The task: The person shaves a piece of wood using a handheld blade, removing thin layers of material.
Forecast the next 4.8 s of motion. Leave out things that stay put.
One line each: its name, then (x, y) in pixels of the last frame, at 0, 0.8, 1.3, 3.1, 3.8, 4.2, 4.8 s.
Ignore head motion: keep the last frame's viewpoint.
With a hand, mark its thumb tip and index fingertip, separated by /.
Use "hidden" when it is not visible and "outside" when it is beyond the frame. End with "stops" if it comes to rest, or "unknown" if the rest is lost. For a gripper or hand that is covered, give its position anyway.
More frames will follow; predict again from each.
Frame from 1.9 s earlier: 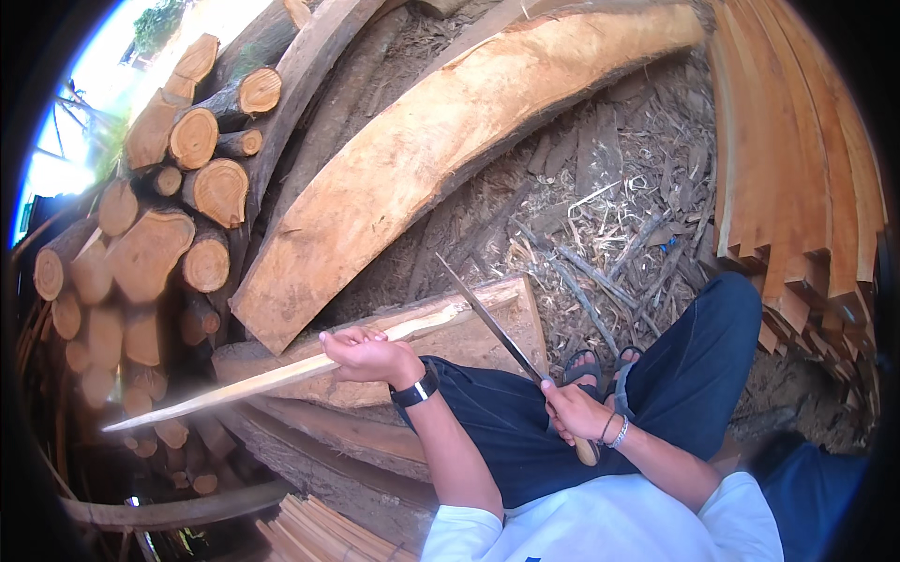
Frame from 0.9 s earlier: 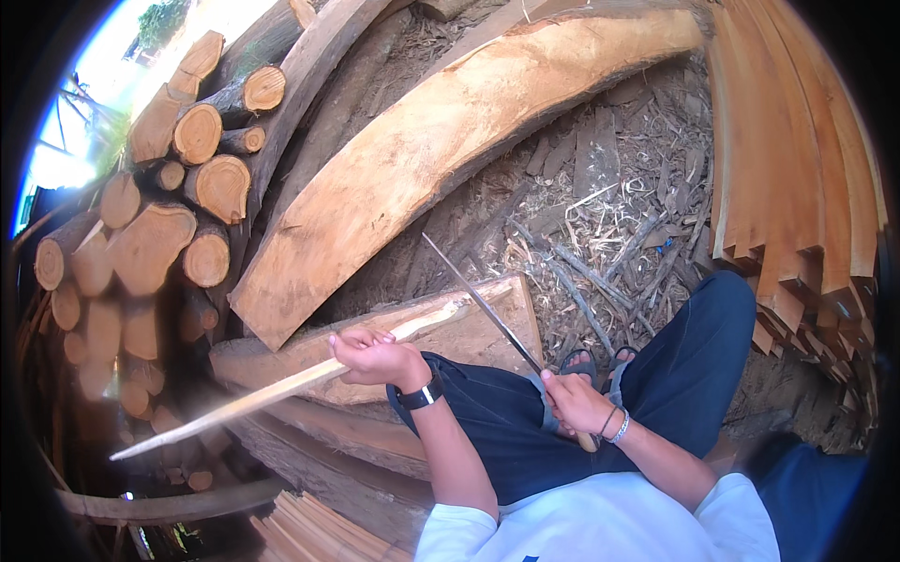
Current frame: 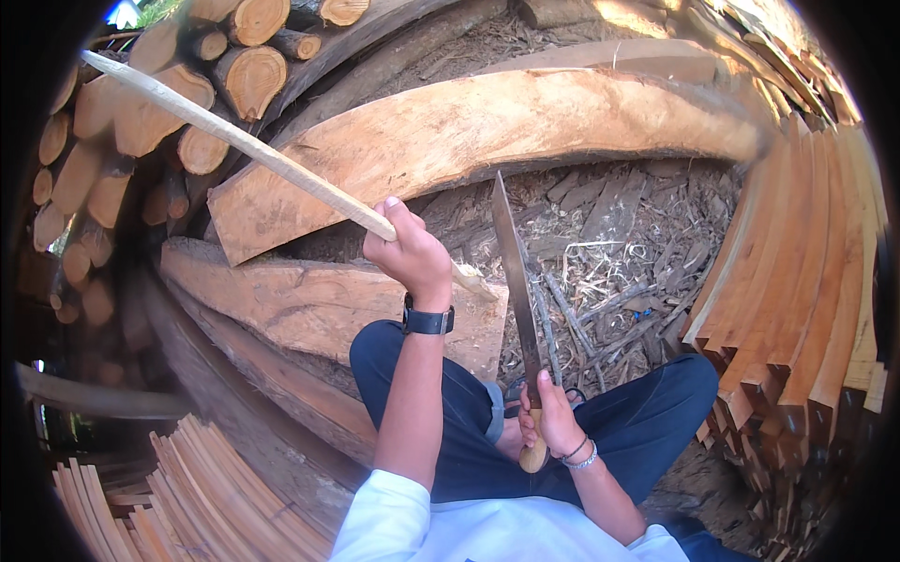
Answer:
long tapered wooden stick: (363, 215) (370, 214) (374, 210) (381, 360) stops
machete with wooden handle: (520, 302) (519, 299) (520, 308) (455, 328) (443, 324) (447, 311) (453, 317)
left hand: (389, 199)/(414, 226) (395, 201)/(418, 228) (392, 199)/(416, 226) (315, 364)/(340, 386) stops
right hand: (542, 372)/(526, 410) (540, 374)/(527, 410) (542, 375)/(526, 413) (490, 370)/(497, 392) (481, 373)/(486, 393) (487, 368)/(485, 386) (481, 363)/(486, 387)

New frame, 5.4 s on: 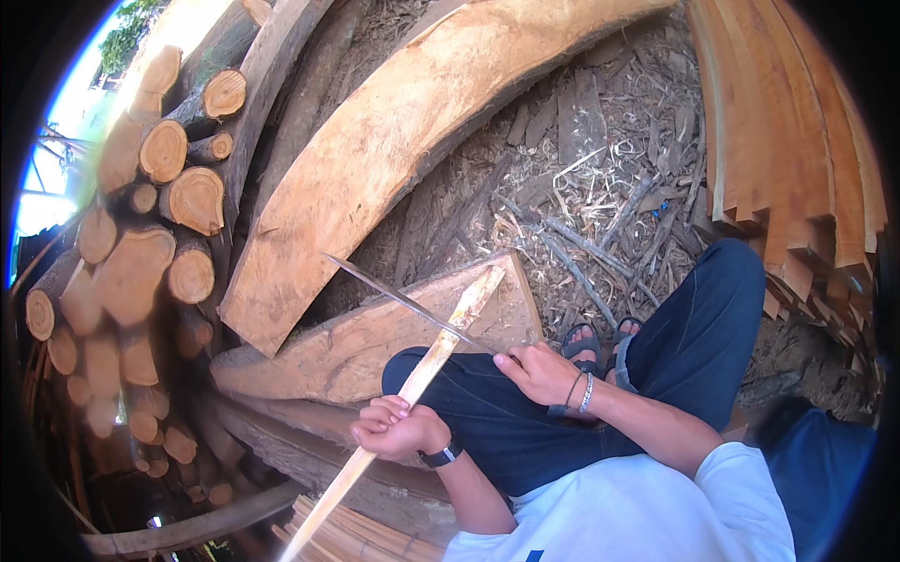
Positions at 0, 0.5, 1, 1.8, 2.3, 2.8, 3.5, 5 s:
long tapered wooden stick: (409, 393) (409, 391) (409, 388) (401, 384) (407, 386) (406, 384) (398, 376) (394, 372)
machete with wooden handle: (443, 323) (454, 311) (450, 314) (466, 298) (451, 316) (463, 315) (461, 311) (472, 307)
left hand: (350, 425)/(383, 433) (349, 422)/(383, 431) (349, 417)/(383, 428) (342, 411)/(372, 419) (345, 414)/(378, 423) (344, 412)/(377, 419) (338, 396)/(371, 404) (329, 393)/(360, 402)
right hand: (499, 358)/(518, 368) (505, 345)/(526, 368) (507, 347)/(526, 366) (518, 338)/(537, 358) (510, 351)/(528, 367) (514, 347)/(533, 365) (512, 347)/(533, 366) (515, 337)/(540, 361)

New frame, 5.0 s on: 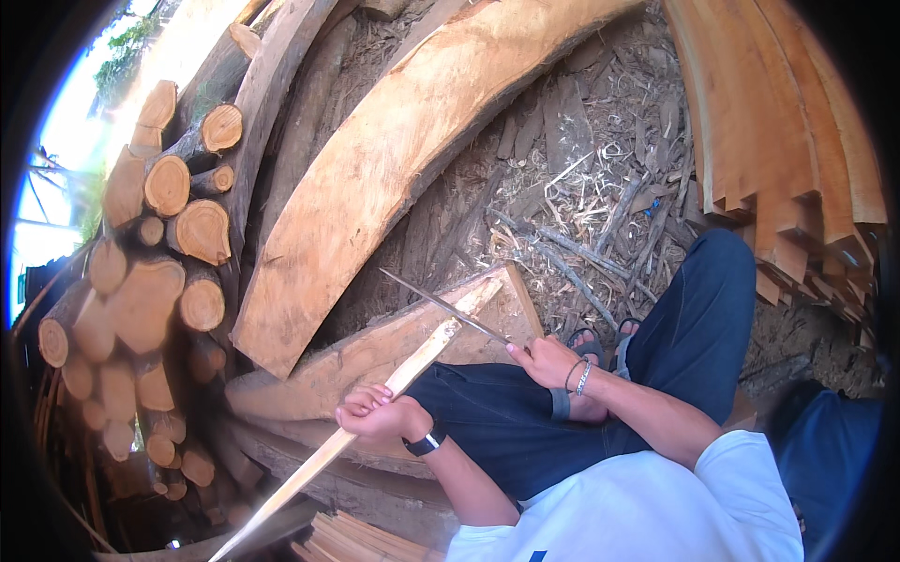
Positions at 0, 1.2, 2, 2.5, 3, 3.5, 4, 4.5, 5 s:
machete with wooden handle: (468, 319) (470, 317) (483, 310) (478, 313) (466, 318) (457, 327) (446, 323) (463, 325) (479, 308)

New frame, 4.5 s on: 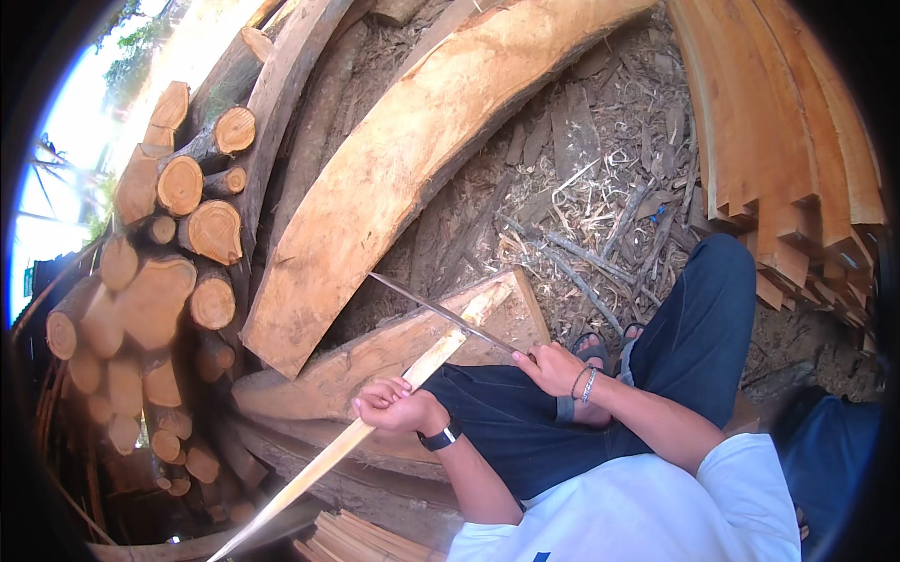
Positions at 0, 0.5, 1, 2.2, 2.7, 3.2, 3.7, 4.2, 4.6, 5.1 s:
machete with wooden handle: (470, 329) (486, 313) (479, 320) (481, 321) (469, 321) (465, 324) (479, 318) (476, 328) stops
right hand: (515, 353)/(538, 369) (526, 339)/(551, 364) (519, 345)/(546, 365) (524, 343)/(549, 360) (514, 348)/(542, 366) (514, 350)/(540, 367) (524, 344)/(547, 363) (517, 357)/(542, 375) (524, 353)/(547, 376) (515, 352)/(541, 392)

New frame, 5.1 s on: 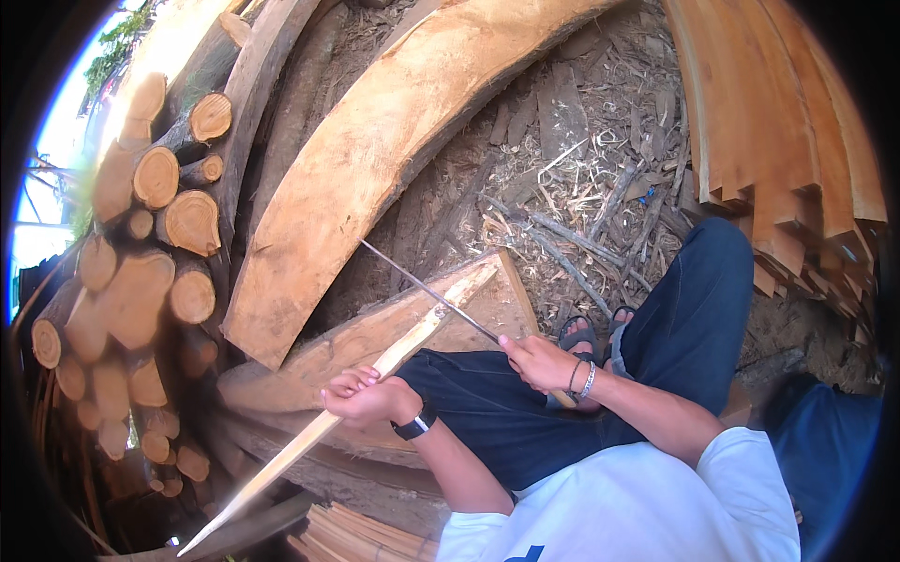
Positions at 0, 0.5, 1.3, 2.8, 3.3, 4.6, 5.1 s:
right hand: (502, 338)/(530, 379) (508, 335)/(530, 366) (503, 336)/(528, 361) (501, 335)/(525, 358) (500, 330)/(528, 351) (506, 326)/(533, 350) (498, 328)/(524, 351)

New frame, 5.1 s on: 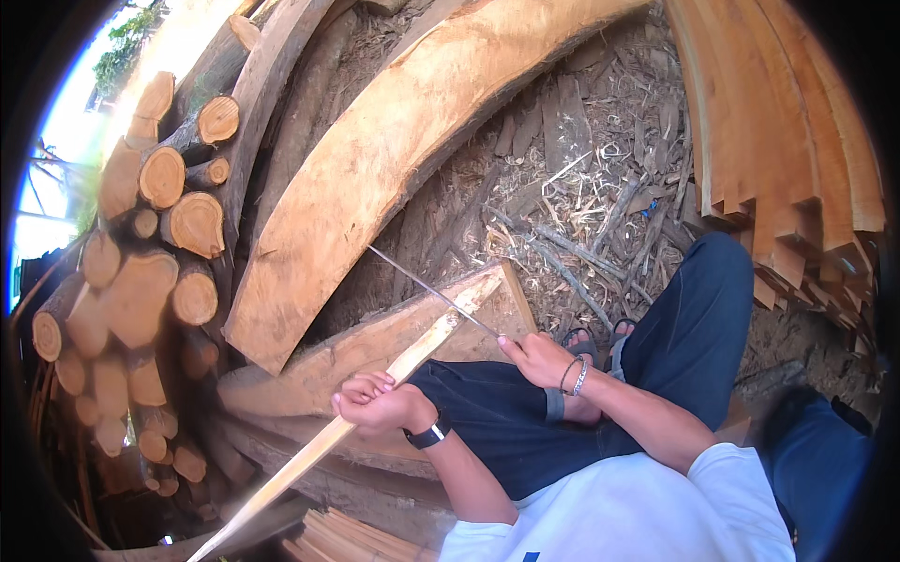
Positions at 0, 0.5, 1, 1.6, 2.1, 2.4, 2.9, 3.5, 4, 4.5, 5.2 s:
long tapered wooden stick: (398, 371) (397, 373) (396, 375) (399, 370) (396, 369) (400, 371) (395, 372) (394, 367) (319, 353) (279, 350) (265, 358)
machete with wooden handle: (460, 311) (453, 308) (462, 311) (463, 310) (467, 312) (471, 310) (460, 312) (471, 311) (501, 273) (514, 232) (520, 234)
right hand: (502, 341)/(526, 363) (502, 338)/(525, 363) (504, 339)/(528, 360) (501, 339)/(525, 360) (507, 339)/(533, 358) (510, 337)/(535, 360) (502, 341)/(527, 362) (514, 337)/(539, 357) (536, 313)/(550, 348) (567, 298)/(587, 293) (580, 291)/(592, 291)

